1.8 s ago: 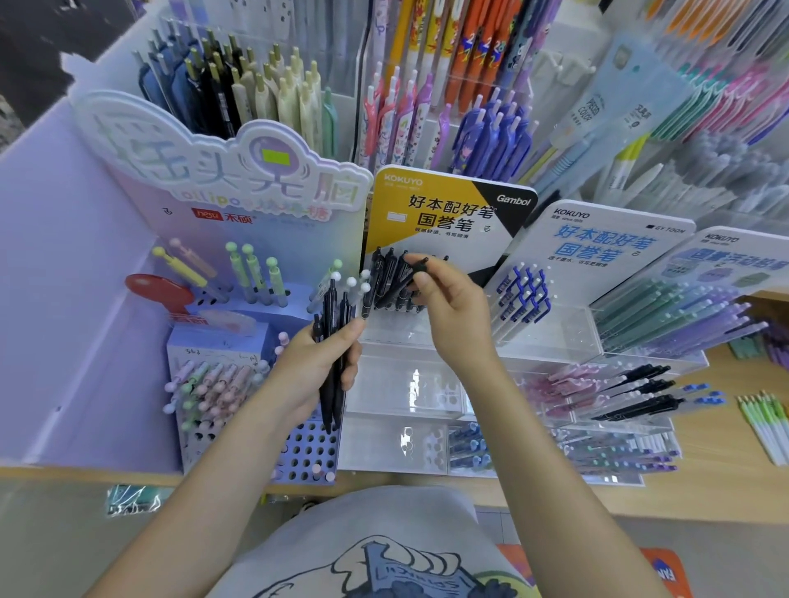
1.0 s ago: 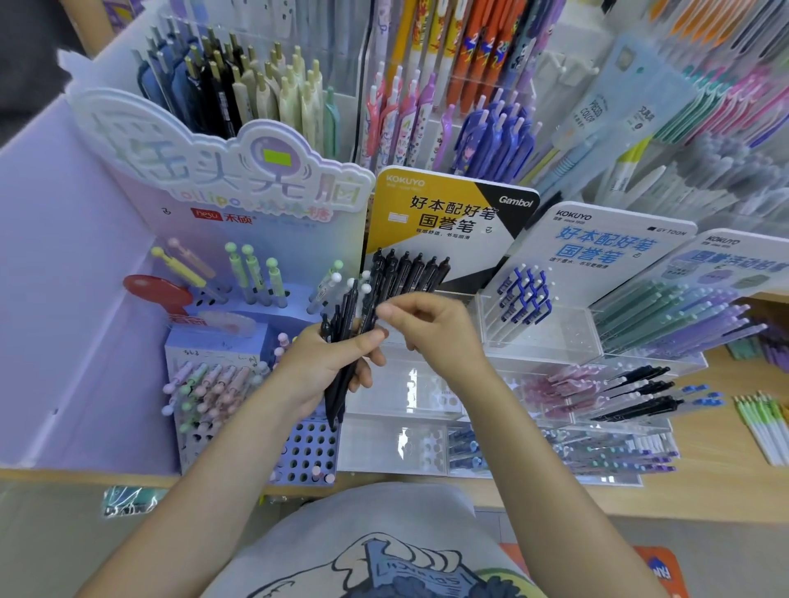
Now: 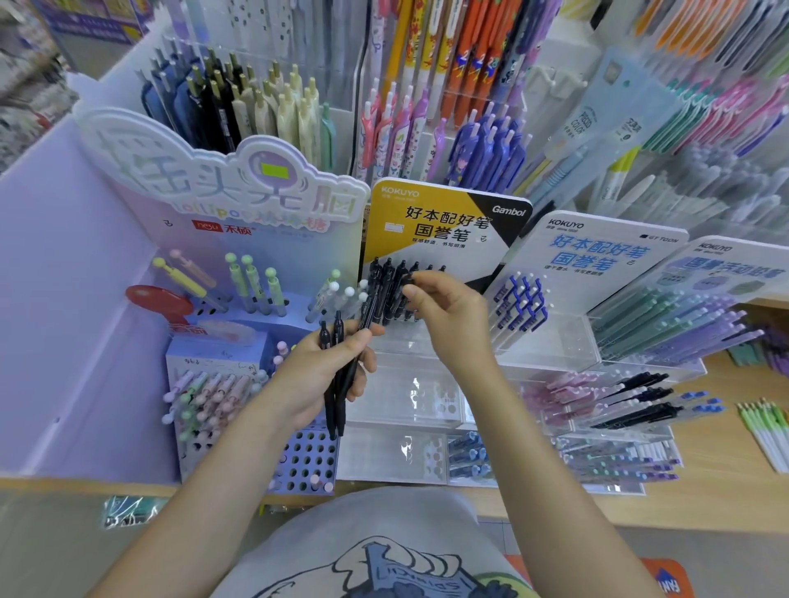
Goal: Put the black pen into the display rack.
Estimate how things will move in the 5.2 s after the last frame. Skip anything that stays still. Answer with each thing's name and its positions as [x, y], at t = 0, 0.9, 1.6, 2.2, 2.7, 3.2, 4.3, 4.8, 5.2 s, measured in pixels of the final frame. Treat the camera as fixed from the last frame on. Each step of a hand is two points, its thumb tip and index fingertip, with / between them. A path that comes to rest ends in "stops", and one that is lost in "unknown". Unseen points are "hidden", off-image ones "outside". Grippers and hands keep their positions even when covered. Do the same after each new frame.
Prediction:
bunch of black pens: [340, 367] [345, 375] [353, 365] [366, 381] [362, 370] [357, 365] hidden hidden hidden
black pen: hidden hidden hidden [421, 330] [452, 294] [426, 297] hidden hidden hidden
black pen: hidden hidden hidden hidden hidden hidden [459, 293] [429, 305] hidden
left hand: [368, 332]/[383, 331] [377, 338]/[375, 340] [377, 335]/[384, 340] [404, 340]/[415, 336] [367, 320]/[395, 336] [373, 326]/[394, 322] [401, 366]/[389, 334] [399, 363]/[390, 334] [401, 369]/[389, 333]
right hand: [409, 290]/[410, 278] [473, 286]/[462, 279] [422, 296]/[421, 290] [436, 315]/[429, 311] [478, 283]/[467, 271] [440, 285]/[431, 276] [479, 285]/[480, 270] [441, 297]/[440, 283] [460, 343]/[466, 316]

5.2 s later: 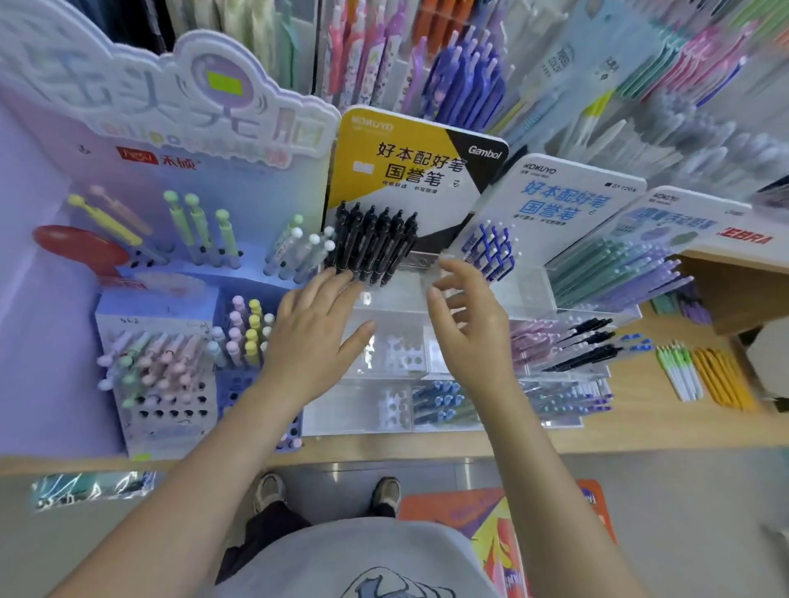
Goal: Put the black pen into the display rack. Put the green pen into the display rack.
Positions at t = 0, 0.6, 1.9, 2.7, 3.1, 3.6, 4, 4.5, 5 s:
bunch of green and white pens: [679, 371] [679, 371] [678, 370] [687, 367] [710, 373] [711, 424] [689, 481] [561, 397] [496, 319]
green and white pen: hidden hidden hidden hidden [742, 369] [764, 415] [733, 464] [650, 331] [590, 262]
left hand: [370, 320]/[355, 285] [672, 487]/[631, 445] [687, 371]/[653, 369] [710, 363]/[701, 364] [736, 369]/[735, 369] [767, 430]/[740, 419] [755, 488]/[738, 483] [592, 391]/[602, 392] [542, 314]/[526, 307]
right hand: [432, 289]/[438, 263] [719, 511]/[706, 484] [694, 373]/[715, 378] [704, 366]/[700, 364] [745, 370]/[734, 372] [768, 422]/[761, 416] [756, 471]/[727, 459] [676, 311]/[670, 302] [601, 255]/[619, 242]

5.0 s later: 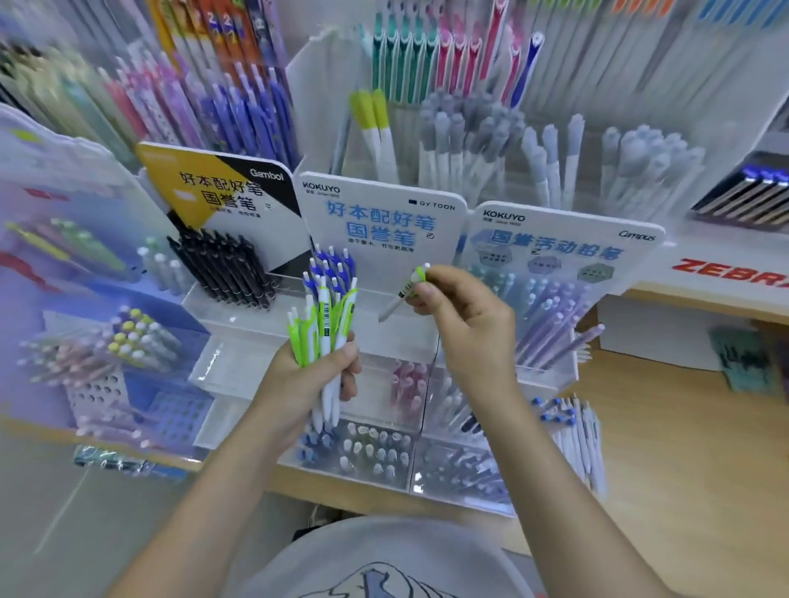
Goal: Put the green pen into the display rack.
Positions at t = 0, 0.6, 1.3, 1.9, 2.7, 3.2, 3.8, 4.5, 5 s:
bunch of green and white pens: [322, 351] [279, 323] [305, 325] [292, 325] [290, 322] [295, 318] [301, 328] [294, 334] [293, 333]
green and white pen: [403, 293] [362, 275] [350, 275] [338, 275] stops
green and white pen: hidden hidden [328, 319] [365, 289] [365, 276] stops
green and white pen: hidden hidden hidden hidden hidden hidden [390, 280] [386, 277] [366, 280]
left hand: [360, 350]/[353, 341] [314, 325]/[318, 320] [333, 331]/[347, 320] [321, 324]/[331, 323] [310, 323]/[319, 338] [326, 319]/[324, 327] [328, 319]/[341, 325] [317, 323]/[329, 337] [319, 325]/[329, 338]
right hand: [420, 286]/[421, 270] [374, 269]/[375, 258] [332, 301]/[344, 301] [400, 271]/[389, 256] [380, 276]/[376, 264] [382, 274]/[384, 265] [419, 276]/[406, 258] [397, 278]/[391, 266] [378, 284]/[376, 289]

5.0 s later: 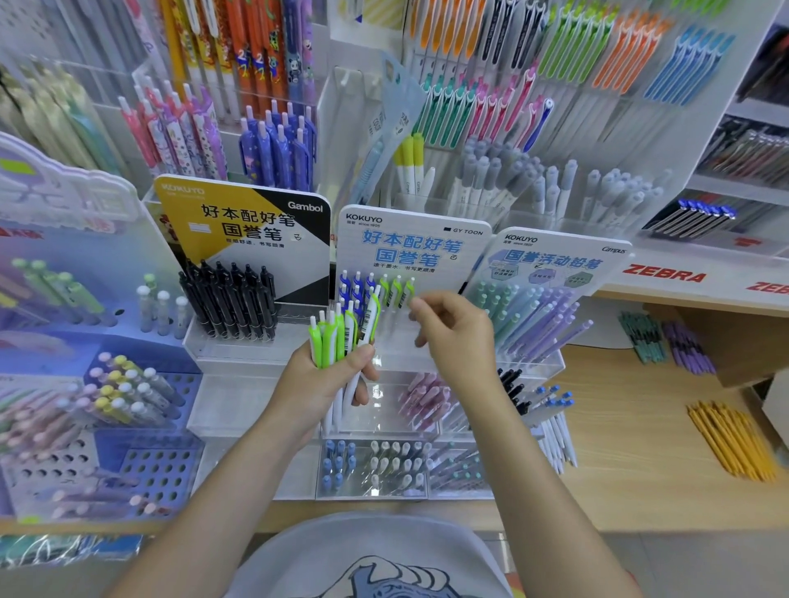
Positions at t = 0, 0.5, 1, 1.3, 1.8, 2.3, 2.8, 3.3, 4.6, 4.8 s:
bunch of green and white pens: [339, 358] [328, 355] [324, 362] [323, 362] [332, 363] [344, 366] [331, 367] [332, 365] [346, 357] [349, 352]
green and white pen: hidden [438, 291] [396, 290] [394, 297] hidden hidden hidden hidden hidden hidden
green and white pen: hidden hidden hidden hidden hidden [400, 333] [408, 296] [393, 310] hidden hidden
left hand: [370, 346]/[371, 358] [360, 338]/[363, 344] [355, 339]/[365, 333] [352, 340]/[362, 334] [361, 343]/[365, 343] [380, 349]/[383, 347] [363, 359]/[356, 360] [364, 349]/[370, 344] [370, 348]/[385, 339] [370, 351]/[374, 345]
right hand: [413, 303]/[412, 307] [461, 287]/[456, 285] [400, 290]/[394, 281] [402, 294]/[398, 288] [383, 311]/[383, 309] [404, 317]/[401, 328] [428, 286]/[415, 278] [398, 312]/[399, 307] [421, 302]/[425, 296] [411, 305]/[415, 300]

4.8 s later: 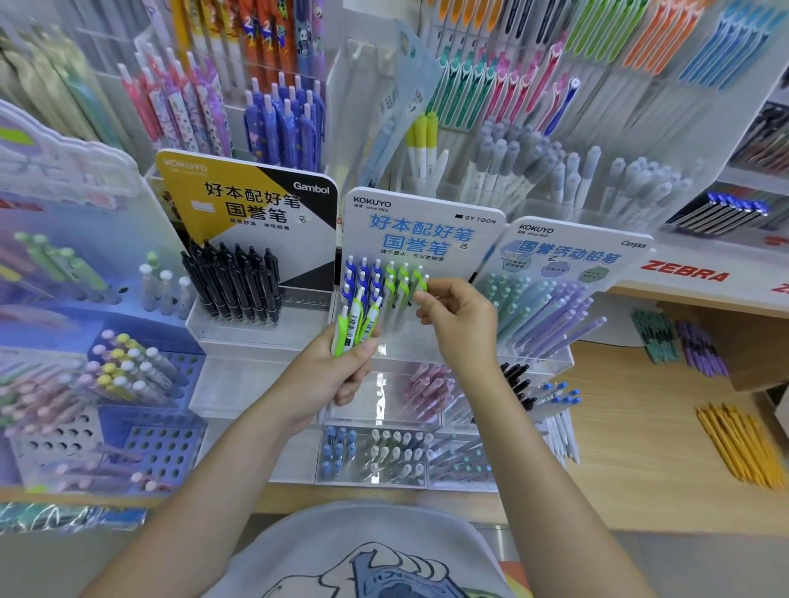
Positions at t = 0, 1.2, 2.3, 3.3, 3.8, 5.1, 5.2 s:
green and white pen: hidden hidden [375, 322] [409, 300] [404, 302] hidden hidden
left hand: [374, 340]/[379, 334] [361, 336]/[361, 346] [373, 329]/[385, 339] [353, 331]/[364, 346] [356, 331]/[359, 339] [383, 336]/[375, 278] [382, 337]/[374, 278]
right hand: [419, 294]/[422, 289] [426, 294]/[425, 283] [391, 319]/[389, 313] [420, 294]/[421, 280] [409, 302]/[408, 291] [440, 288]/[438, 278] [440, 286]/[438, 276]

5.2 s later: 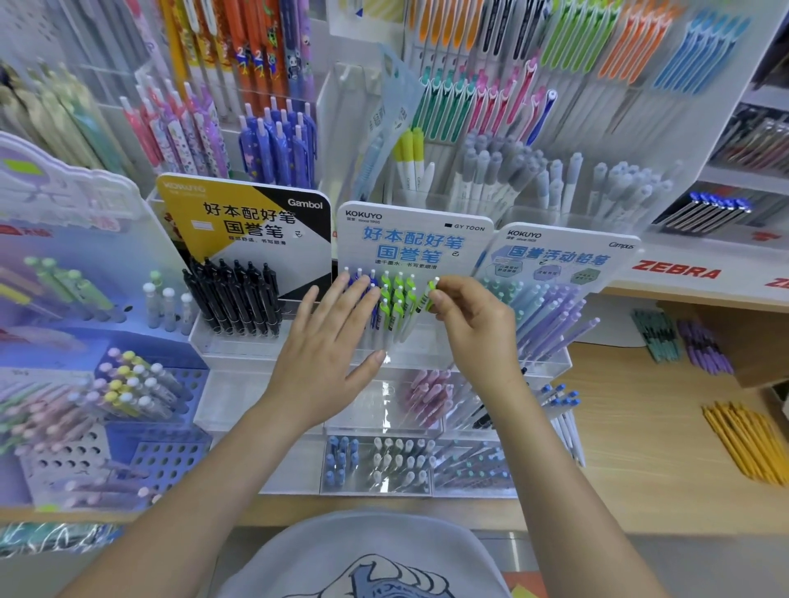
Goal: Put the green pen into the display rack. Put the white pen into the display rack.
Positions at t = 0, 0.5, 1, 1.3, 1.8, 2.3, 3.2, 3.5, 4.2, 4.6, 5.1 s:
green and white pen: [419, 307] [406, 320] hidden hidden hidden hidden hidden hidden hidden hidden hidden
bunch of white pens: [568, 438] [568, 438] [568, 438] [568, 438] [576, 421] [564, 409] [598, 416] [643, 421] [619, 424] stops
left hand: [379, 345]/[370, 288] [381, 347]/[370, 288] [588, 447]/[571, 395] [685, 531]/[654, 488] [589, 448]/[552, 407] [586, 428]/[535, 394] [617, 428]/[558, 392] [661, 437]/[604, 400] [616, 440]/[595, 408] [622, 446]/[594, 408] [627, 446]/[597, 407]
right hand: [434, 293]/[432, 284] [413, 316]/[412, 308] [643, 450]/[641, 410] [760, 534]/[748, 502] [639, 463]/[645, 436] [606, 424]/[611, 396] [609, 418]/[606, 422] [644, 422]/[644, 422] [611, 423]/[627, 424] [612, 424]/[621, 428] [615, 430]/[619, 432]

